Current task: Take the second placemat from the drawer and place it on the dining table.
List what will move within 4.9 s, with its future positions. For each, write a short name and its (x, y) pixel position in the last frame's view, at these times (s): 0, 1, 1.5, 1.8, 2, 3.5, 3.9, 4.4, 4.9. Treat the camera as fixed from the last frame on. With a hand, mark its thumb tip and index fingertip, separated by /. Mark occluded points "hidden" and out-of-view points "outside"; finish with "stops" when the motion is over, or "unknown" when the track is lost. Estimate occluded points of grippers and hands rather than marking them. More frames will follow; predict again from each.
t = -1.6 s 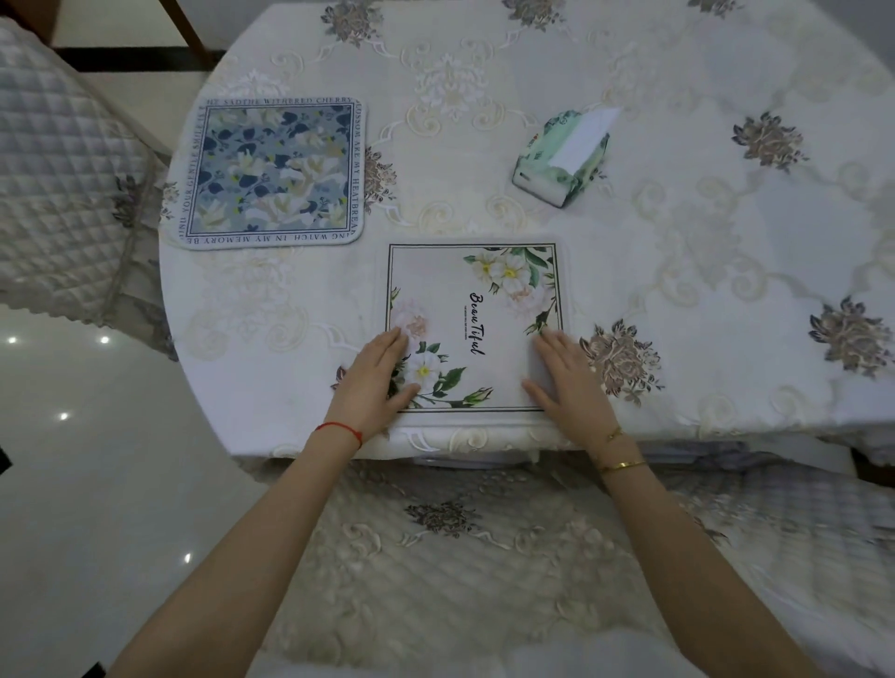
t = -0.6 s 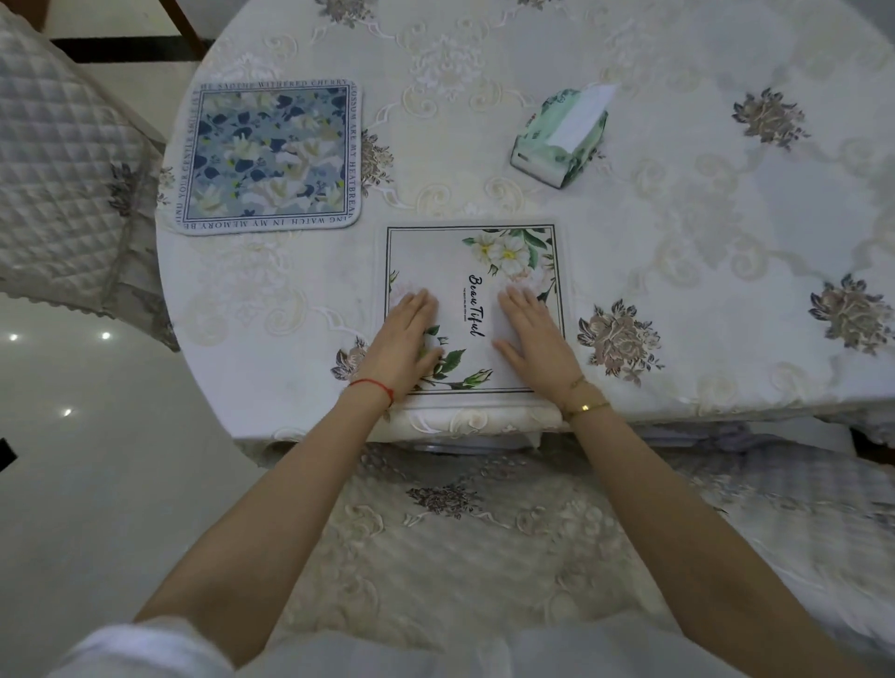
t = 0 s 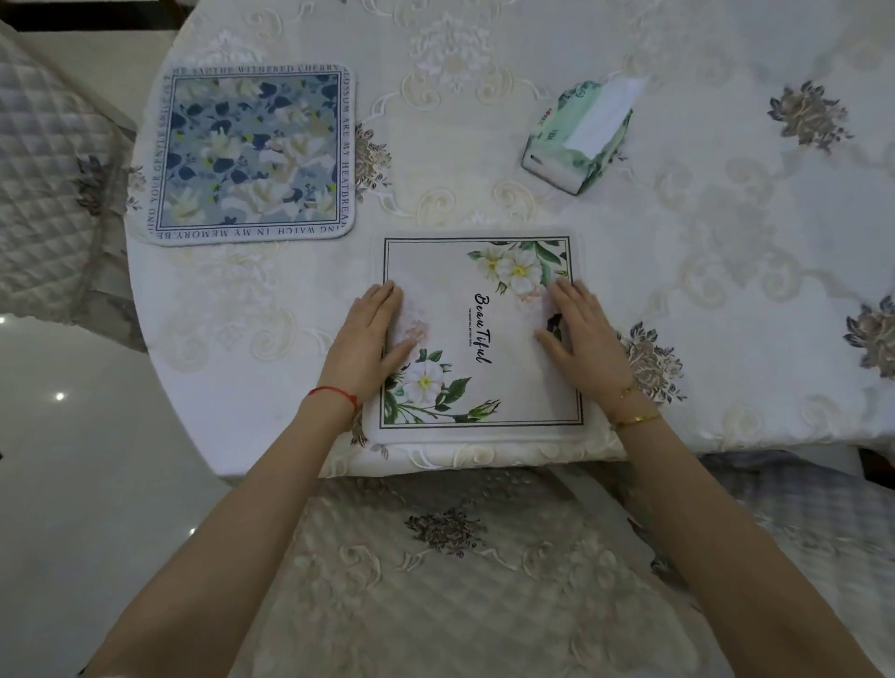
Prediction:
left hand: (412, 335)/(396, 285) (431, 288)/(406, 232) (422, 326)/(399, 272) (426, 375)/(405, 315) (437, 404)/(419, 341) (440, 356)/(420, 298) (420, 340)/(399, 287) (452, 286)/(432, 231) (427, 353)/(400, 296)
right hand: (539, 327)/(554, 283) (522, 291)/(544, 240) (533, 333)/(552, 280) (508, 370)/(523, 317) (485, 401)/(500, 347) (486, 350)/(503, 299) (539, 331)/(558, 286) (485, 284)/(498, 232) (533, 345)/(557, 299)

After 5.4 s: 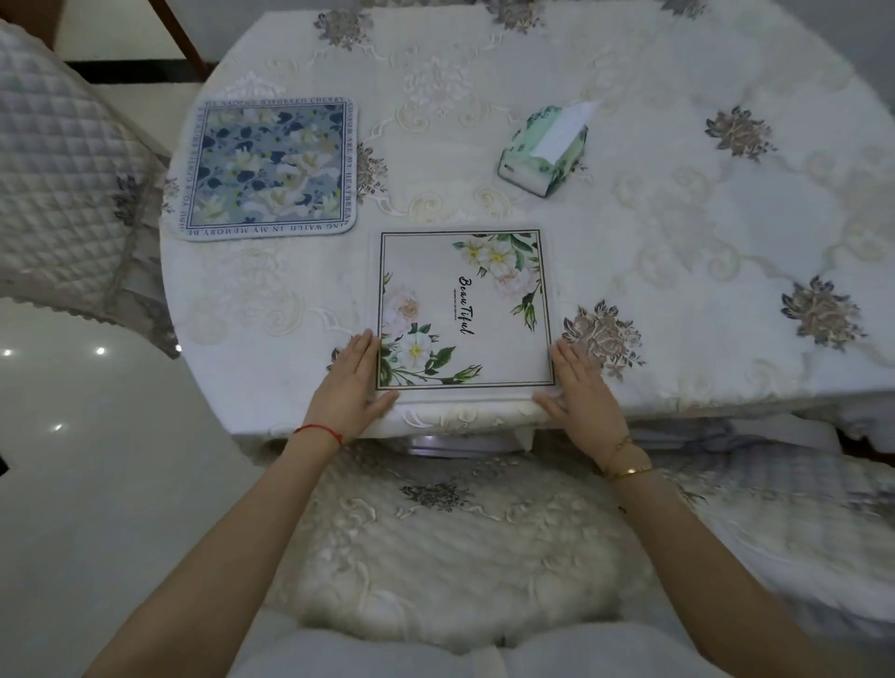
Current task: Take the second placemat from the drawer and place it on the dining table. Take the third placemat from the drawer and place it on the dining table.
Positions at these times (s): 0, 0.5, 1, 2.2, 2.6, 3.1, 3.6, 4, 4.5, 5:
left hand: (399, 388)/(374, 336) (406, 448)/(399, 411) (470, 509)/(482, 474) outside outside outside outside outside outside outside
right hand: (532, 390)/(555, 346) (587, 468)/(603, 429) (685, 636)/(710, 605) outside outside outside outside outside outside outside

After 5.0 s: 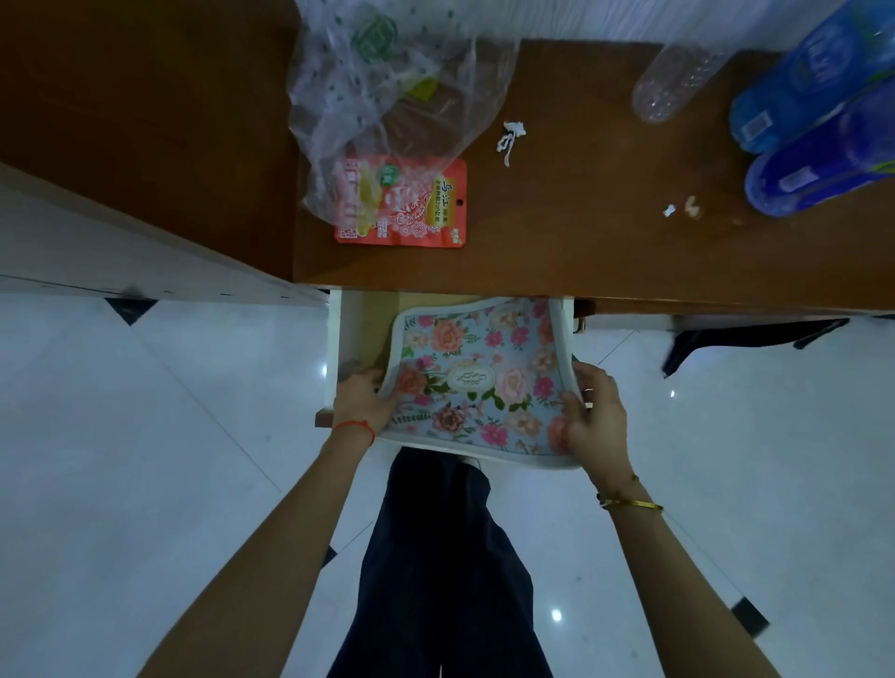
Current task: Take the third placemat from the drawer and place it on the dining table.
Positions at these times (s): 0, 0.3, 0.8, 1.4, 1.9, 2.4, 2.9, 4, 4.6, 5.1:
pink rose floral placemat: (474, 379) (472, 400) (469, 442) outside hidden hidden hidden hidden hidden hidden
left hand: (405, 394)/(387, 384) (395, 421)/(387, 396) (367, 477)/(365, 440) outside unknown
right hand: (568, 397)/(569, 367) (577, 438)/(581, 400) (593, 495)/(593, 454) outside unknown

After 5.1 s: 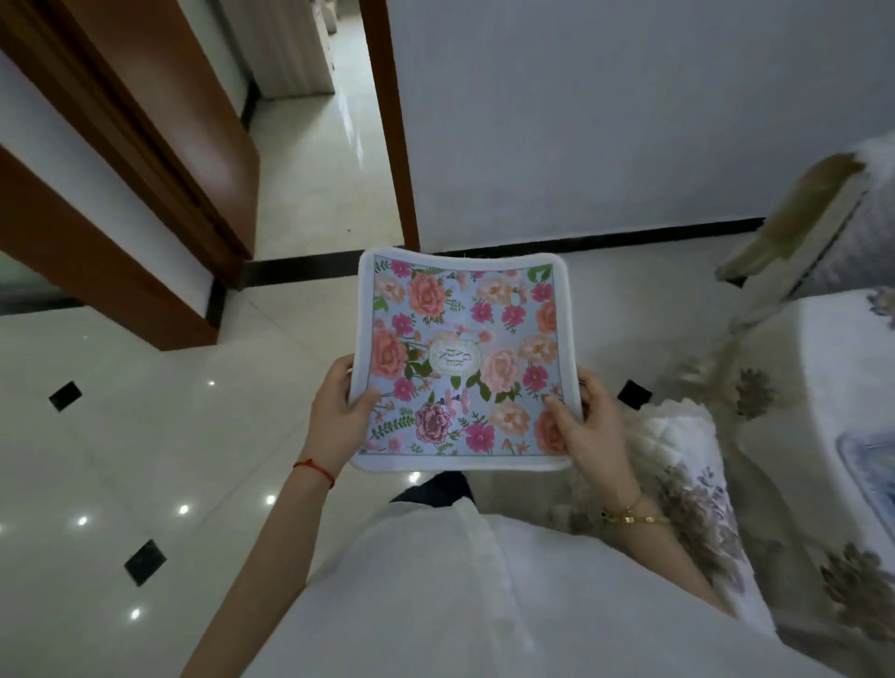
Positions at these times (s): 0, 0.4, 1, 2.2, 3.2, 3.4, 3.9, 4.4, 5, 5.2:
pink rose floral placemat: (459, 359) (530, 215) (715, 114) outside outside outside outside stops
left hand: (378, 387)/(375, 363) (460, 209)/(460, 190) (653, 93)/(659, 81) outside outside outside outside outside outside outside
right hand: (547, 397)/(557, 372) (593, 255)/(610, 244) (766, 142)/(786, 141) outside outside outside outside outside outside outside

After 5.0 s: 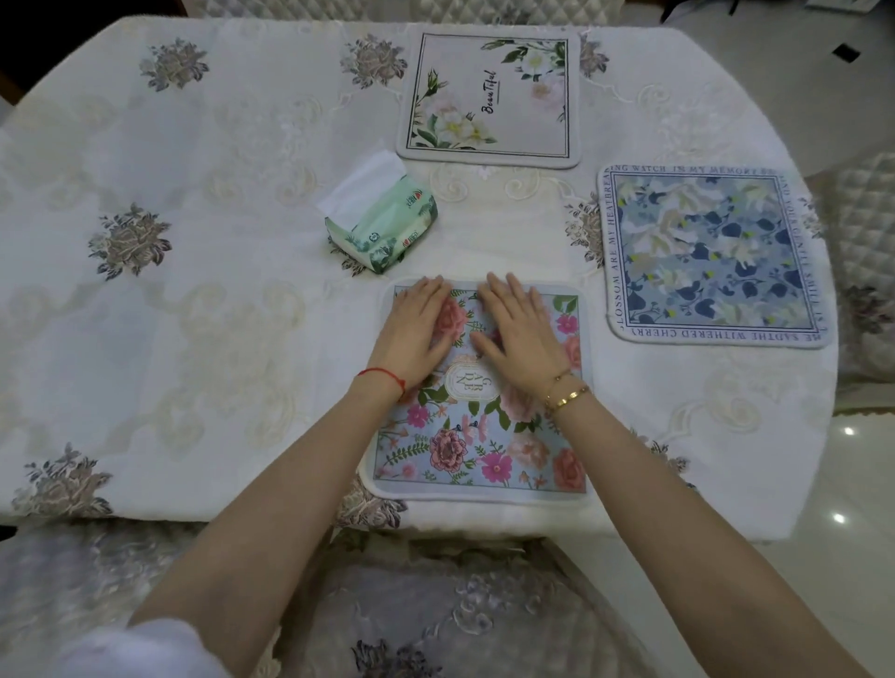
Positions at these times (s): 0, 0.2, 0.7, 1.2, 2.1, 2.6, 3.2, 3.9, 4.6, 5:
left hand: (453, 327)/(445, 282) (457, 323)/(439, 277) (441, 343)/(419, 287) (424, 378)/(401, 322) (424, 473)/(403, 410) (422, 489)/(395, 423) (445, 396)/(425, 336) (455, 333)/(441, 283) (429, 331)/(397, 276) (463, 357)/(443, 300)
right hand: (473, 331)/(485, 283) (477, 330)/(491, 282) (510, 341)/(528, 296) (535, 383)/(556, 332) (522, 476)/(543, 417) (543, 495)/(557, 441) (489, 398)/(498, 346) (477, 333)/(486, 288) (533, 333)/(566, 283) (482, 357)/(494, 305)

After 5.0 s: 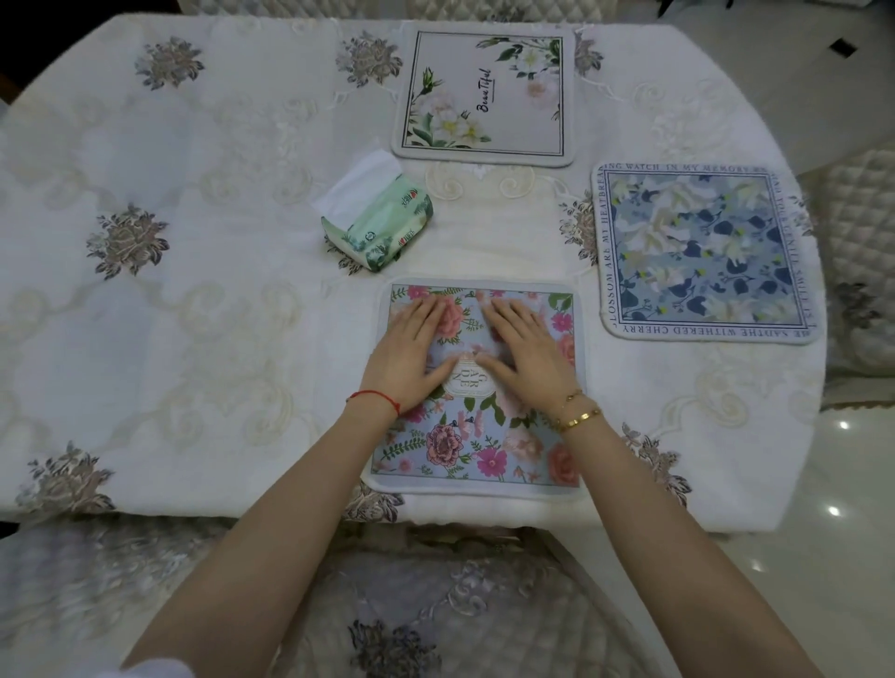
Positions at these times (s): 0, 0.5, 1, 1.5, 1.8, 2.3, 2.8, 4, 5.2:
left hand: (459, 355)/(438, 298) (424, 401)/(404, 344) (420, 433)/(400, 365) (446, 473)/(423, 408) (434, 481)/(409, 416) (423, 450)/(399, 380) (460, 352)/(442, 293) (421, 432)/(393, 368) (427, 530)/(411, 470)
right hand: (477, 354)/(489, 303) (506, 396)/(522, 345) (504, 435)/(517, 379) (463, 472)/(475, 413) (488, 484)/(500, 426) (528, 452)/(552, 393) (464, 345)/(478, 296) (528, 432)/(547, 378) (614, 541)/(628, 489)

